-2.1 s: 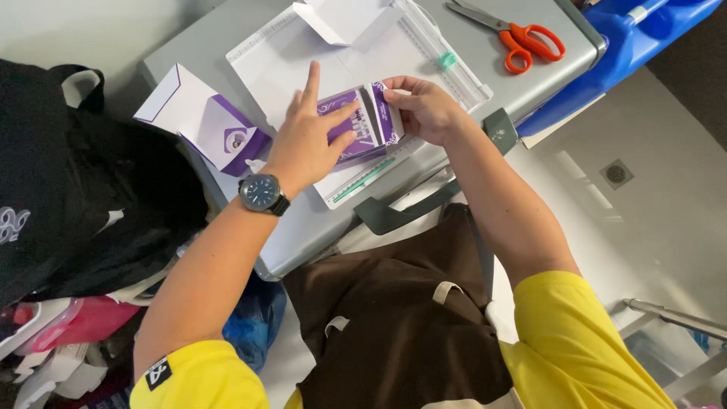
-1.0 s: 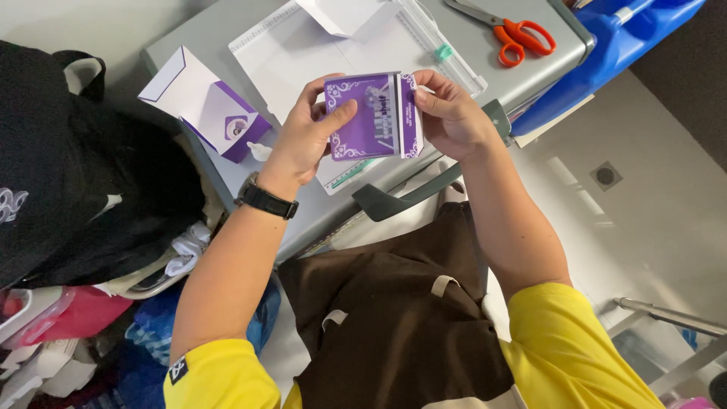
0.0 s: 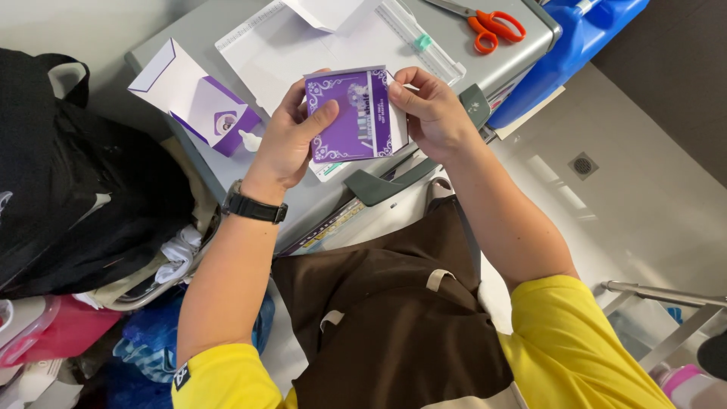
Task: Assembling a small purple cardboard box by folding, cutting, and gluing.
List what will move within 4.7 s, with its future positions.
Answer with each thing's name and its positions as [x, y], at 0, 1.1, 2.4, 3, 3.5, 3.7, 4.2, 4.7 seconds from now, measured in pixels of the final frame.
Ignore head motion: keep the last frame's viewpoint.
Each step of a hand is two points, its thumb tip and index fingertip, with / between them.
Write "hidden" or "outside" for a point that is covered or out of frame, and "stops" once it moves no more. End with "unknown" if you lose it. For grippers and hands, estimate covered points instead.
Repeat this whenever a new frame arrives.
purple printed cardboard box body: [343, 115] [341, 135] [335, 136] [331, 144] stops
small purple and white cardboard lid piece: [387, 112] [397, 135] [386, 157] [387, 167] [389, 168] [390, 170] [395, 168] [391, 162]
left hand: [332, 105]/[327, 76] [359, 174]/[322, 73] [328, 142]/[310, 90] [331, 146]/[310, 97] [332, 144]/[314, 97] [335, 151]/[316, 101] [338, 148]/[315, 99] [334, 138]/[314, 96]
right hand: [390, 86]/[397, 90] [406, 103]/[417, 98] [386, 138]/[403, 114] [390, 151]/[405, 126] [399, 150]/[413, 126] [399, 154]/[412, 128] [402, 149]/[418, 121] [401, 141]/[414, 114]

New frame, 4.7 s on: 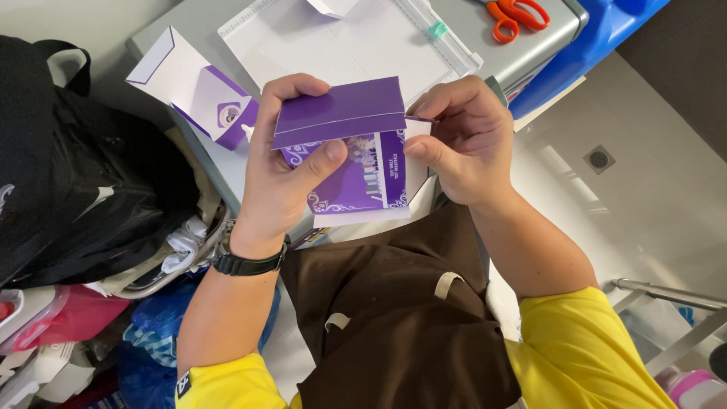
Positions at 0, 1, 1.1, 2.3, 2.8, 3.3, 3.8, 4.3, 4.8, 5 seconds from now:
purple printed cardboard box body: [342, 149] [337, 156] [336, 157] [334, 156] [340, 159] [341, 151] [348, 141] [340, 147] [345, 153] [345, 172]
small purple and white cardboard lid piece: [402, 167] [396, 154] [394, 156] [403, 156] [415, 150] [415, 141] [421, 131] [409, 140] [430, 140] [435, 165]
left hand: [341, 143]/[320, 95] [336, 124]/[325, 101] [338, 128]/[323, 102] [336, 126]/[321, 98] [341, 135]/[319, 103] [344, 130]/[314, 99] [357, 127]/[322, 91] [336, 115]/[316, 92] [334, 114]/[331, 99] [320, 129]/[345, 97]
right hand: [413, 145]/[429, 114] [403, 118]/[416, 115] [401, 118]/[417, 119] [409, 112]/[418, 127] [411, 104]/[406, 108] [425, 88]/[407, 96] [424, 99]/[409, 99] [416, 120]/[412, 93] [431, 110]/[426, 113] [433, 136]/[419, 119]

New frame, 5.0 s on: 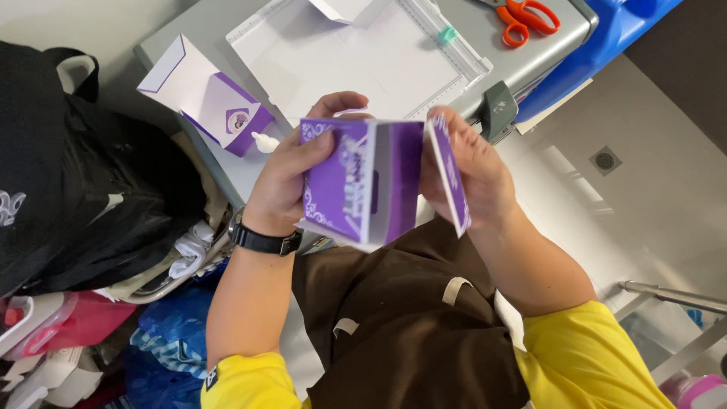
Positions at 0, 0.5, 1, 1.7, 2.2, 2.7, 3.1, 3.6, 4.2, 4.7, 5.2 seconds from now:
purple printed cardboard box body: [359, 182] [363, 199] [374, 180] [373, 171] [372, 174] [373, 177] [376, 178] [385, 180] [393, 178] [392, 181] [389, 185]
small purple and white cardboard lid piece: [450, 175] [439, 238] [440, 195] [457, 181] [442, 186] [438, 192] [436, 195] [441, 195] [437, 206] [439, 201] [440, 199]
left hand: [335, 140]/[358, 107] [333, 192]/[369, 112] [370, 162]/[368, 99] [376, 160]/[353, 99] [379, 160]/[354, 98] [375, 159]/[360, 106] [375, 152]/[365, 114] [400, 173]/[375, 113] [400, 182]/[376, 114] [399, 175]/[379, 125] [399, 178]/[372, 131]
right hand: [448, 145]/[433, 128] [453, 209]/[447, 188] [455, 170]/[461, 151] [479, 154]/[483, 140] [463, 162]/[472, 149] [459, 169]/[465, 153] [456, 169]/[460, 156] [458, 168]/[465, 156] [458, 187]/[466, 165] [457, 179]/[463, 161] [458, 175]/[466, 160]

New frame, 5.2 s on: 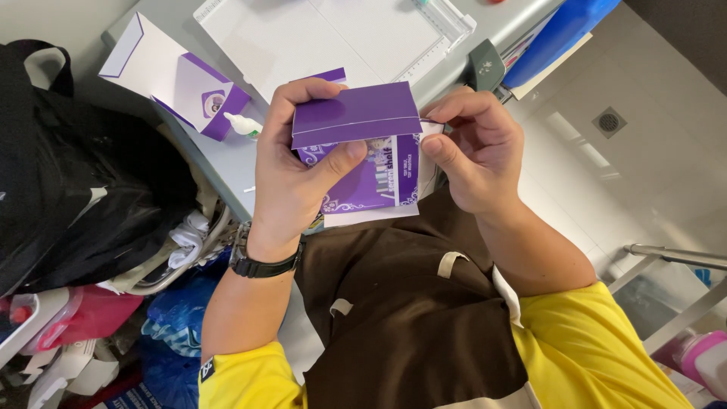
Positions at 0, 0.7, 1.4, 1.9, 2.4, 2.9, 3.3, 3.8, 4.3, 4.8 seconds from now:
purple printed cardboard box body: [356, 152] [363, 157] [364, 155] [366, 153] [366, 154] [360, 155] [359, 156] [364, 159] [371, 160] [375, 162]
small purple and white cardboard lid piece: [415, 165] [422, 162] [431, 156] [423, 160] [423, 164] [418, 167] [417, 167] [420, 166] [425, 160] [430, 163]
left hand: [364, 143]/[332, 95] [373, 145]/[346, 102] [373, 137]/[347, 99] [375, 137]/[350, 98] [375, 141]/[351, 99] [374, 148]/[347, 100] [370, 148]/[347, 101] [374, 146]/[347, 106] [367, 137]/[353, 106] [380, 145]/[362, 109]
right hand: [431, 137]/[440, 121] [438, 135]/[446, 114] [451, 126]/[453, 112] [444, 130]/[447, 114] [440, 135]/[445, 116] [433, 137]/[440, 121] [434, 136]/[443, 126] [432, 156]/[428, 136] [431, 150]/[444, 104] [431, 155]/[440, 107]

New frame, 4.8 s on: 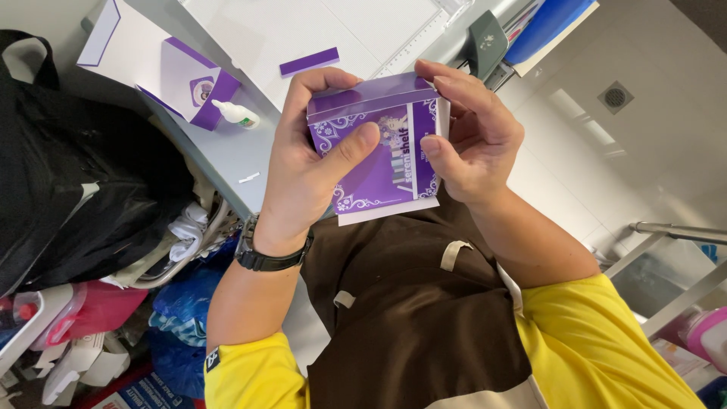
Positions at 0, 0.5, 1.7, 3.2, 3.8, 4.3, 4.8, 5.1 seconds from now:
purple printed cardboard box body: [370, 148] [372, 147] [369, 147] [301, 44] stops
small purple and white cardboard lid piece: [428, 147] [431, 147] [427, 144] [453, 21] [332, 137] [236, 227] [253, 216] [274, 195]
orange-handled scissors: hidden hidden hidden outside outside outside [503, 109] [325, 223]
left hand: [374, 129]/[353, 90] [376, 128]/[356, 87] [365, 122]/[348, 87] [289, 0]/outside [323, 146]/[313, 131] [233, 242]/[213, 226] [250, 228]/[228, 204] [288, 207]/[222, 180]
right hand: [430, 138]/[438, 85] [433, 139]/[438, 88] [431, 134]/[435, 86] [451, 46]/[466, 45] outside outside [500, 131]/[498, 148] [367, 269]/[347, 239]

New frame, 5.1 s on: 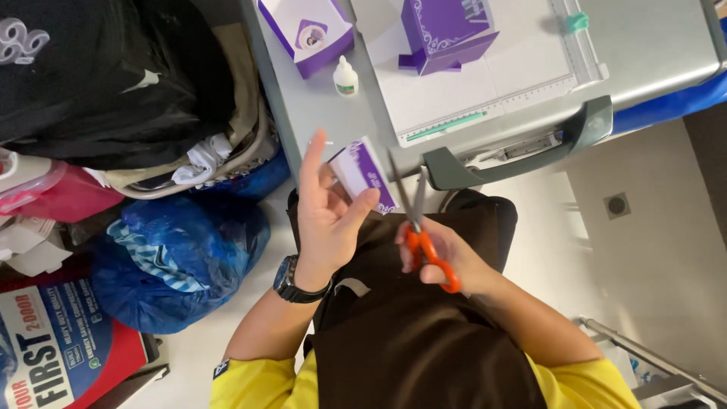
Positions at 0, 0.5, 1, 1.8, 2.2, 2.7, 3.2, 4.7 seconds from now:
orange-handled scissors: [416, 227] [392, 224] [388, 227] [391, 229] [392, 231] [394, 231] [393, 227] [390, 195]
left hand: [373, 193]/[318, 137] [364, 183]/[320, 132] [360, 184]/[320, 137] [361, 188]/[325, 142] [364, 190]/[327, 144] [365, 190]/[328, 144] [364, 188]/[327, 142] [370, 176]/[337, 134]
right hand: [423, 284]/[397, 243] [389, 271]/[385, 237] [386, 272]/[382, 238] [389, 278]/[382, 242] [389, 278]/[387, 243] [385, 277]/[385, 244] [381, 272]/[385, 243] [379, 245]/[383, 224]

